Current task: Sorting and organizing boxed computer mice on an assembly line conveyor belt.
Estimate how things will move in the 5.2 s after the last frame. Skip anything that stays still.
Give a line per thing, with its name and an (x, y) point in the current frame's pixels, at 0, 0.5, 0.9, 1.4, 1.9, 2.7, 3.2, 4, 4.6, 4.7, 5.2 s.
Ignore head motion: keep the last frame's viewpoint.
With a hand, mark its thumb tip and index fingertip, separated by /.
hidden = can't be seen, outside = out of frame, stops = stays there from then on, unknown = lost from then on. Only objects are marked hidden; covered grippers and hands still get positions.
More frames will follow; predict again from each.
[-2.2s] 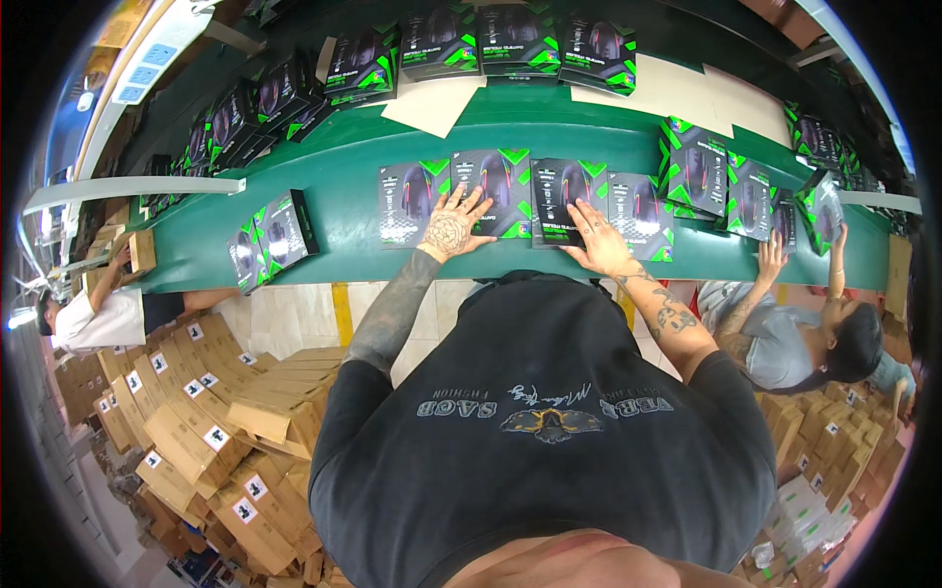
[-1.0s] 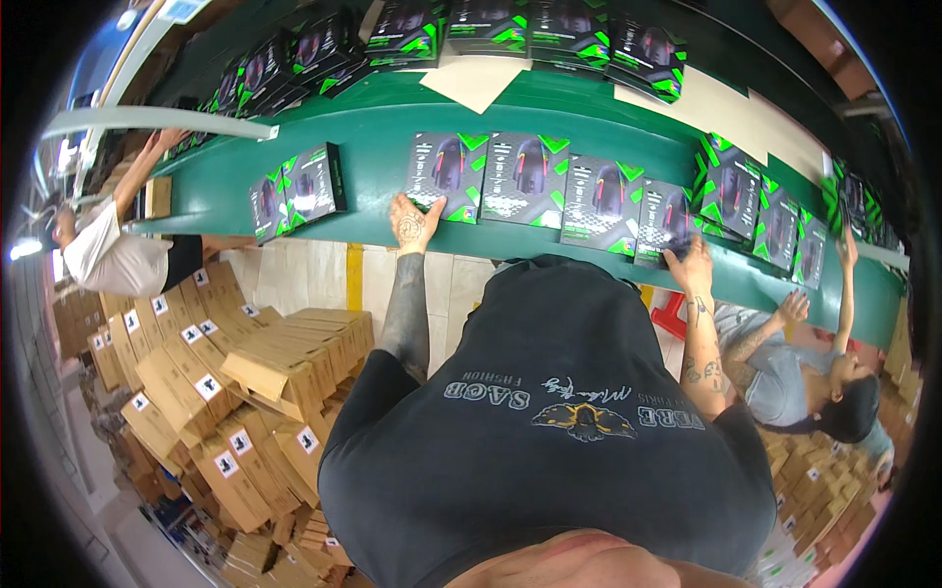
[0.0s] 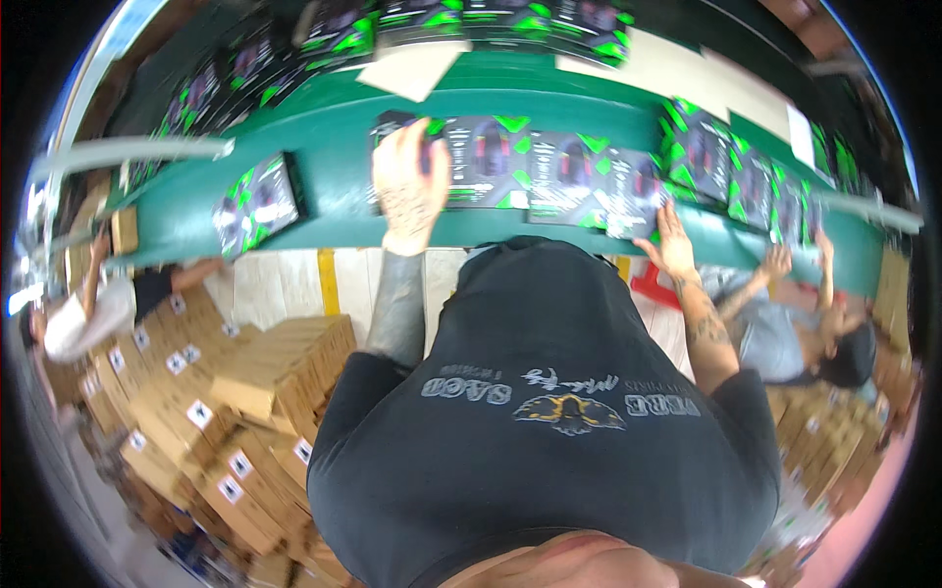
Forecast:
black and green mouse box: (405, 159) (375, 164) (375, 164) (354, 163) (319, 144) (263, 78) (340, 5) hidden hidden hidden outside
black and green mouse box: (486, 162) (486, 162) (486, 162) (434, 143) (384, 123) (348, 47) outside hidden hidden hidden outside
black and green mouse box: (568, 179) (568, 179) (568, 179) (515, 154) (466, 133) (458, 34) (503, 9) hidden hidden hidden (669, 1)
black and green mouse box: (633, 193) (595, 178) (584, 168) (586, 176) (565, 164) (597, 68) (578, 27) (543, 10) stops
black and green mouse box: (696, 151) (696, 151) (696, 151) (696, 151) (696, 151) (696, 151) (696, 151) (678, 161) (715, 166) (705, 163) (723, 172)
black and green mouse box: hidden hidden hidden hidden hidden hidden hidden (840, 241) (815, 232) (839, 232) (833, 232)
left hand: (443, 144)/(430, 124) (493, 207)/(473, 159) (457, 190)/(442, 156) (342, 168)/(323, 168) (313, 171)/(309, 168) (279, 116)/(273, 108) (339, 49)/(320, 34) (649, 151)/(616, 132) (661, 173)/(638, 153) (655, 175)/(629, 159) (663, 177)/(634, 165)
right hand: (639, 241)/(664, 208) (623, 220)/(636, 192) (641, 176)/(640, 176) (597, 207)/(622, 173) (582, 180)/(610, 174) (641, 64)/(639, 83) (594, 56)/(616, 42) (807, 214)/(814, 218) (829, 228)/(826, 244) (828, 229)/(824, 246) (823, 223)/(819, 233)

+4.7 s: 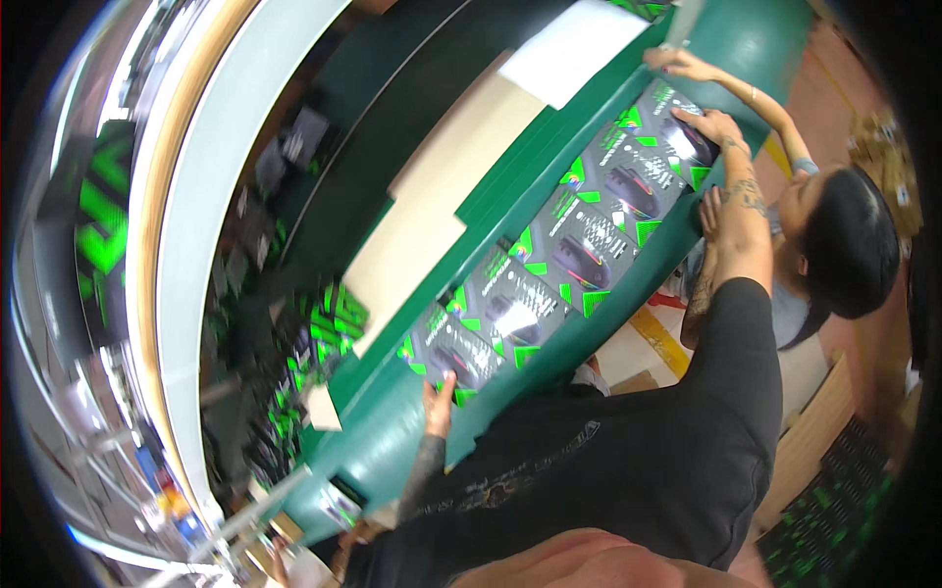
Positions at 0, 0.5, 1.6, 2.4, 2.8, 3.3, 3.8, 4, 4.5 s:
black and green mouse box: (508, 306) (508, 308) (508, 301) (495, 307) (497, 304) (493, 317) (490, 296) stops
left hand: (452, 375)/(440, 367) (453, 377)/(442, 373) (490, 384)/(429, 379) (437, 401)/(445, 397) (450, 398)/(468, 397) (456, 404)/(470, 399) (564, 343)/(517, 311) (612, 295)/(559, 264) (560, 317)/(564, 320)
right hand: (678, 112)/(705, 118) (669, 111)/(687, 110) (551, 332)/(517, 297) (521, 317)/(515, 265) (495, 351)/(499, 332) (538, 409)/(485, 387) (624, 221)/(610, 181) (660, 210)/(637, 159) (660, 212)/(645, 151)

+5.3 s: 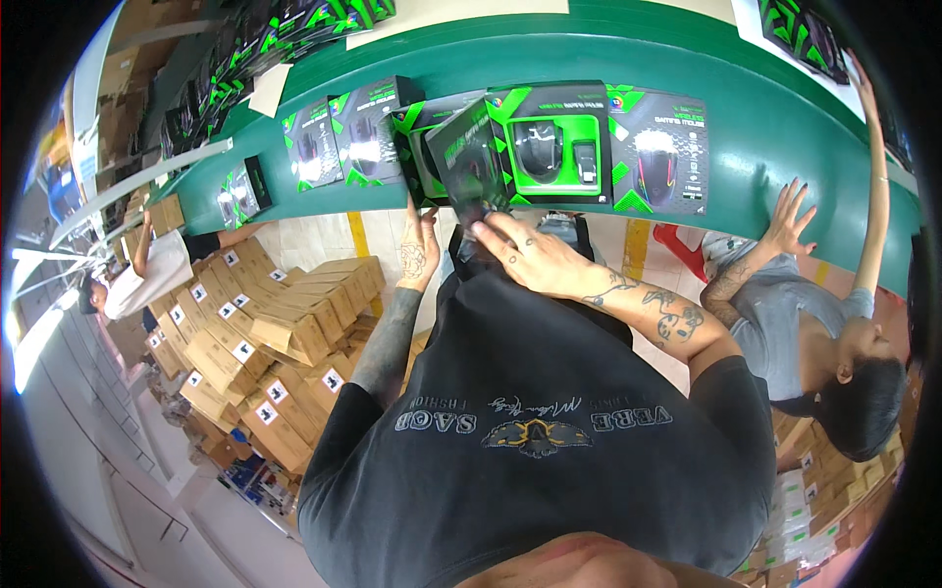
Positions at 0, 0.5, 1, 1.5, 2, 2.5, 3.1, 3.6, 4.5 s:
black and green mouse box: (313, 144) (313, 144) (313, 144) (313, 144) (312, 144) (313, 118) (419, 31) (376, 106) (260, 190)
black and green mouse box: (369, 132) (369, 132) (369, 132) (369, 132) (371, 135) (379, 78) outside outside (337, 53)
black and green mouse box: (439, 150) (453, 142) (453, 142) (453, 142) (457, 143) (469, 59) outside stops
black and green mouse box: (553, 144) (566, 140) (569, 125) (569, 125) (536, 130) (552, 14) outside stops
black and green mouse box: (658, 151) (652, 151) (670, 167) (652, 151) (650, 146) (645, 4) outside stops
left hand: (428, 213)/(422, 194) (559, 204)/(554, 149) (545, 190)/(544, 148) (545, 193)/(534, 143) (309, 150)/(301, 153) (320, 134)/(318, 131) (392, 31)/(369, 25) (334, 110)/(330, 98) (234, 210)/(227, 206)
right hand: (508, 265)/(481, 225) (681, 170)/(712, 160) (607, 259)/(605, 234) (691, 182)/(727, 170) (694, 158)/(708, 155) (677, 7)/(710, 7) (493, 31)/outside (465, 15)/outside (370, 68)/(382, 40)

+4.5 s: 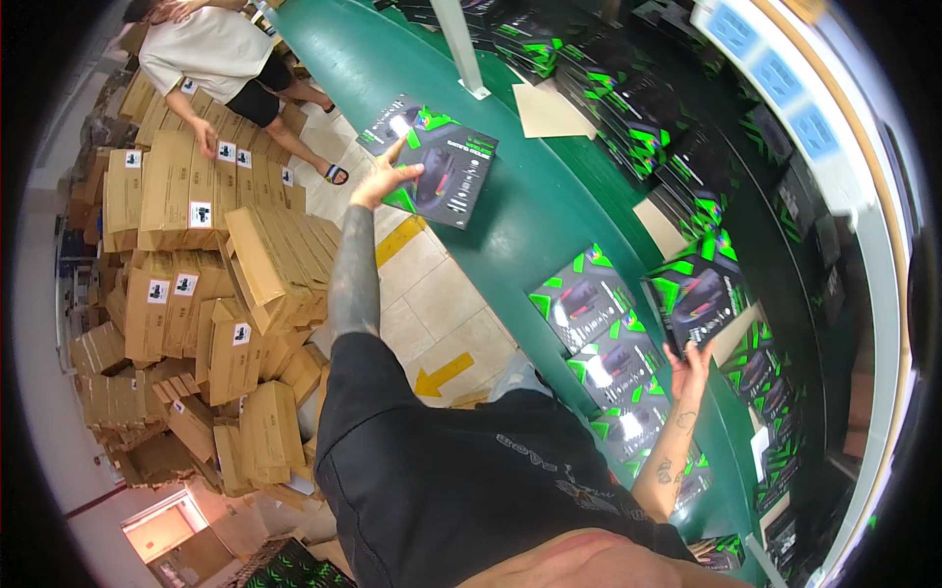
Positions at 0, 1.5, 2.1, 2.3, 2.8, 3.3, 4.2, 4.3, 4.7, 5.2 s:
black and green mouse box: (446, 173) (444, 193) (458, 207) stops
black and green mouse box: (696, 294) (512, 148) (521, 163) stops
black and green mouse box: (678, 481) (678, 481) (678, 481) (678, 481) (678, 481) (678, 481) (687, 513) (687, 517) (686, 498) (686, 498)
left hand: (424, 170)/(409, 140) (436, 215)/(426, 206) (442, 232)/(441, 222) (435, 238)/(410, 235) (623, 398)/(632, 371) (633, 495)/(658, 480) (609, 488)/(610, 481) (609, 492)/(610, 484) (604, 459)/(634, 433) (590, 430)/(587, 422)
right hand: (691, 339)/(706, 321) (525, 128)/(529, 140) (541, 143)/(547, 153) (562, 178)/(576, 160) unknown

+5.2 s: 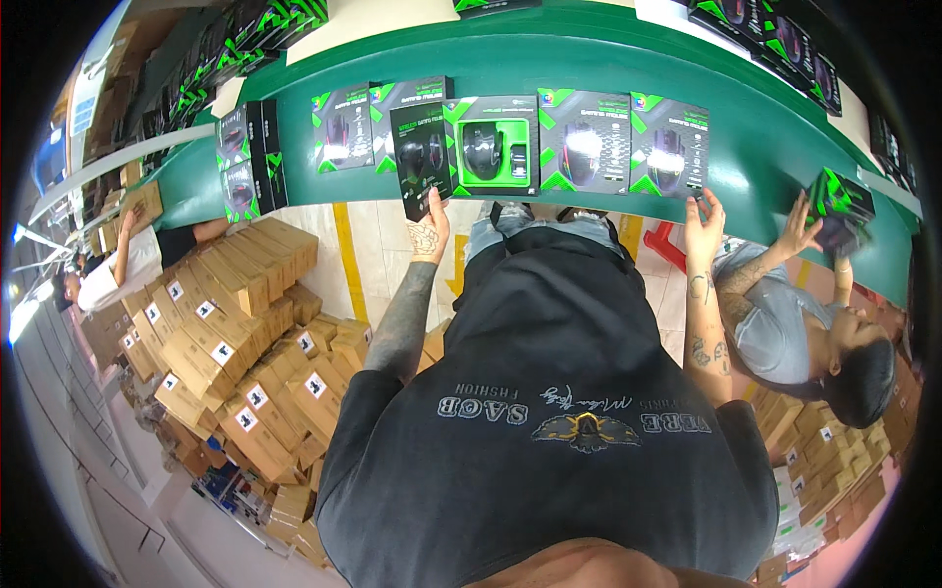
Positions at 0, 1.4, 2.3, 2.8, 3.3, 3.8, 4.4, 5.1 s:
black and green mouse box: (340, 131) (340, 131) (344, 140) (333, 136) (334, 52) (340, 42) stops
black and green mouse box: (397, 103) (414, 137) (430, 130) (427, 129) (417, 126) (286, 160) (227, 128) (227, 128)
left hand: (433, 190)/(438, 187) (383, 205)/(379, 190) (326, 208)/(331, 197) (344, 180)/(317, 156) (346, 90)/(332, 72) (278, 185)/(268, 174) (300, 125)/(271, 126) (483, 159)/(451, 129)
right hand: (692, 200)/(707, 191) (554, 210)/(554, 217) (490, 216)/(502, 204) (439, 134)/(476, 124) (423, 157)/(465, 120) (376, 182)/(375, 149) (543, 159)/(561, 140) (735, 182)/(771, 194)

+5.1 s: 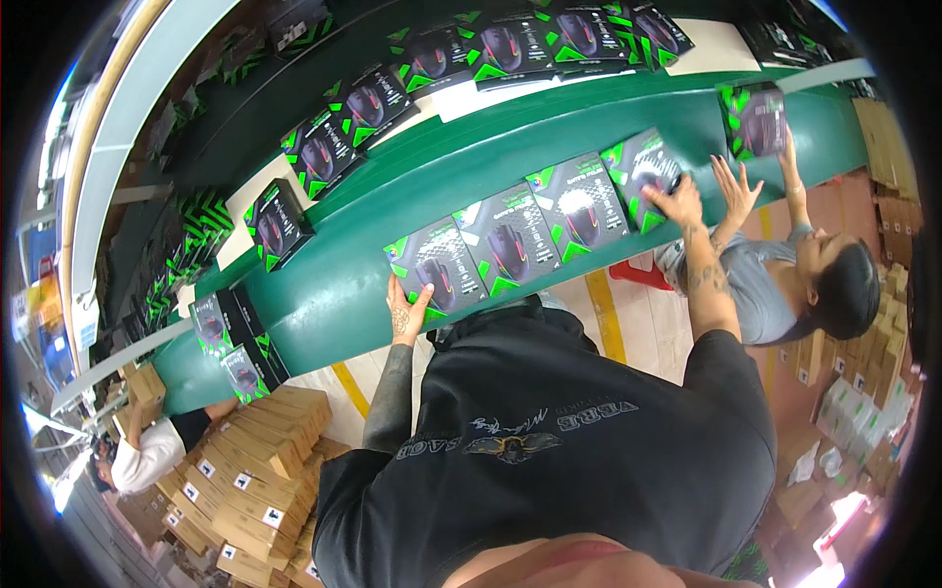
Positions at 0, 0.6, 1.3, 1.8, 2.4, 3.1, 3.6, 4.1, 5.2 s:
black and green mouse box: (437, 270) (347, 297) (272, 203) (262, 176) (262, 176) (262, 176) (262, 176) (262, 176) hidden
black and green mouse box: (508, 240) (415, 263) (309, 136) (309, 136) (309, 136) (309, 136) (309, 136) (309, 136) hidden
black and green mouse box: (578, 206) (481, 229) (368, 86) (368, 86) (368, 86) (368, 86) (368, 86) (368, 86) hidden
black and green mouse box: (645, 179) (550, 204) (485, 53) (423, 243) (230, 386) (244, 377) stops
left hand: (433, 288)/(397, 272) (350, 310)/(339, 303) (265, 236)/(252, 237) (276, 242)/(277, 234) (245, 389)/(237, 398) (250, 387)/(254, 393) (254, 383)/(257, 386) (246, 408)/(251, 405) (521, 294)/(515, 261)
right hand: (647, 193)/(684, 180) (586, 205)/(590, 195) (519, 43)/(532, 19) (463, 240)/(474, 211) (430, 288)/(432, 269) (225, 311)/(226, 266) (220, 310)/(224, 273) (279, 320)/(274, 289) outside

